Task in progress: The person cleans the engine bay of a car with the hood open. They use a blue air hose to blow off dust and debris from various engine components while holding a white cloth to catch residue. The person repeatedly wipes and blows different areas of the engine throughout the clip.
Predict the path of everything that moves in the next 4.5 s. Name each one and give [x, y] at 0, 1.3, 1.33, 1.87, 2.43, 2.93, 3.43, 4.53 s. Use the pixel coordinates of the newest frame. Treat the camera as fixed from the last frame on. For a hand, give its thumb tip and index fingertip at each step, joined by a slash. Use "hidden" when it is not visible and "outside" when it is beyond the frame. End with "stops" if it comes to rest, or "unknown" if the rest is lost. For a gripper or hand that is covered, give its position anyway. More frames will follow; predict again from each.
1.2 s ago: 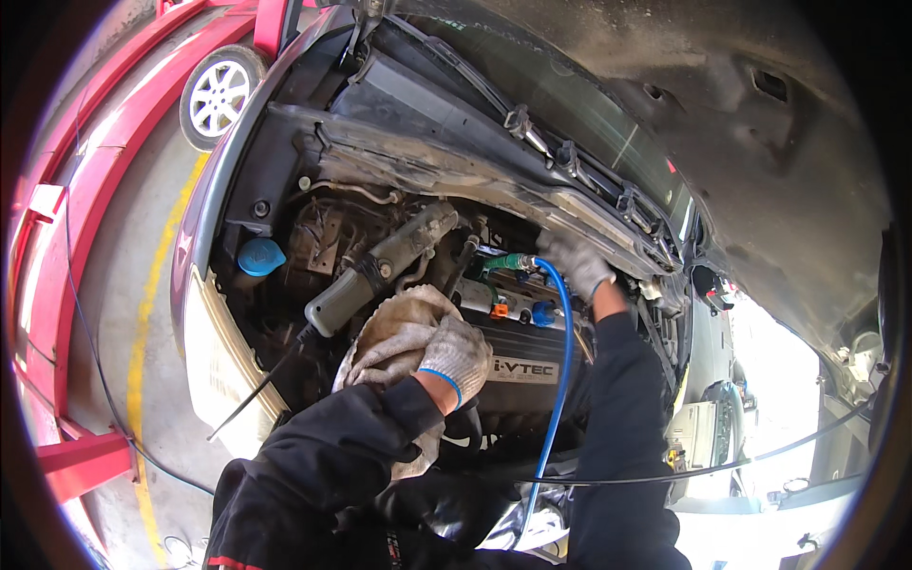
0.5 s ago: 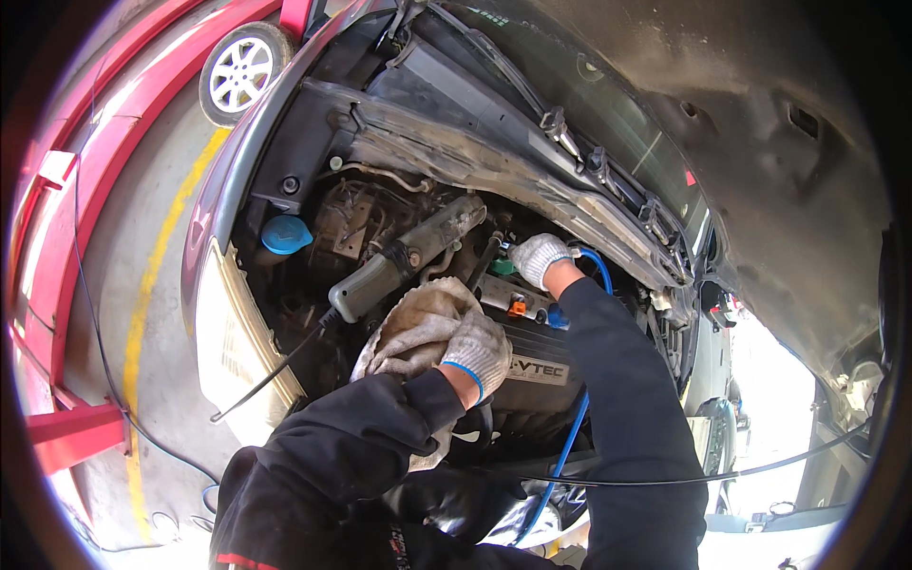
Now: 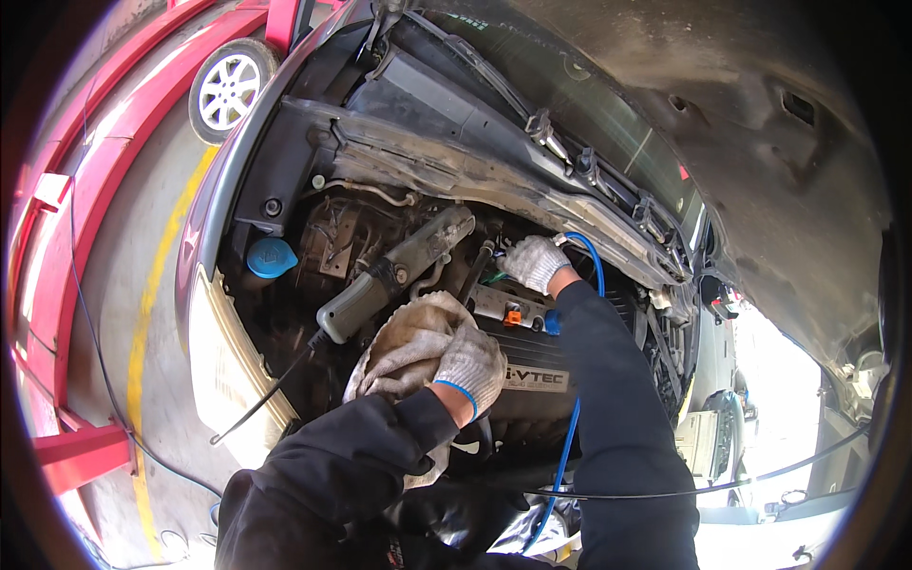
stained white cloth: [406, 351] [408, 346] [406, 347] [425, 389] [476, 373] [485, 414] [421, 373] [414, 371]
green air blow gun with blue hose: [502, 269] [558, 247] [557, 250] [599, 260] [666, 366] [681, 339] [624, 270] [497, 270]
left hand: [495, 365]/[485, 359] [492, 364]/[485, 360] [490, 364]/[485, 358] [470, 322]/[464, 322] [535, 321]/[529, 304] [560, 361]/[549, 349] [506, 388]/[503, 375] [499, 387]/[497, 376]
right hand: [513, 266]/[515, 263] [590, 253]/[583, 244] [590, 254]/[583, 246] [625, 284]/[624, 252] [659, 411]/[689, 358] [678, 374]/[698, 321] [638, 303]/[646, 257] [510, 265]/[508, 262]

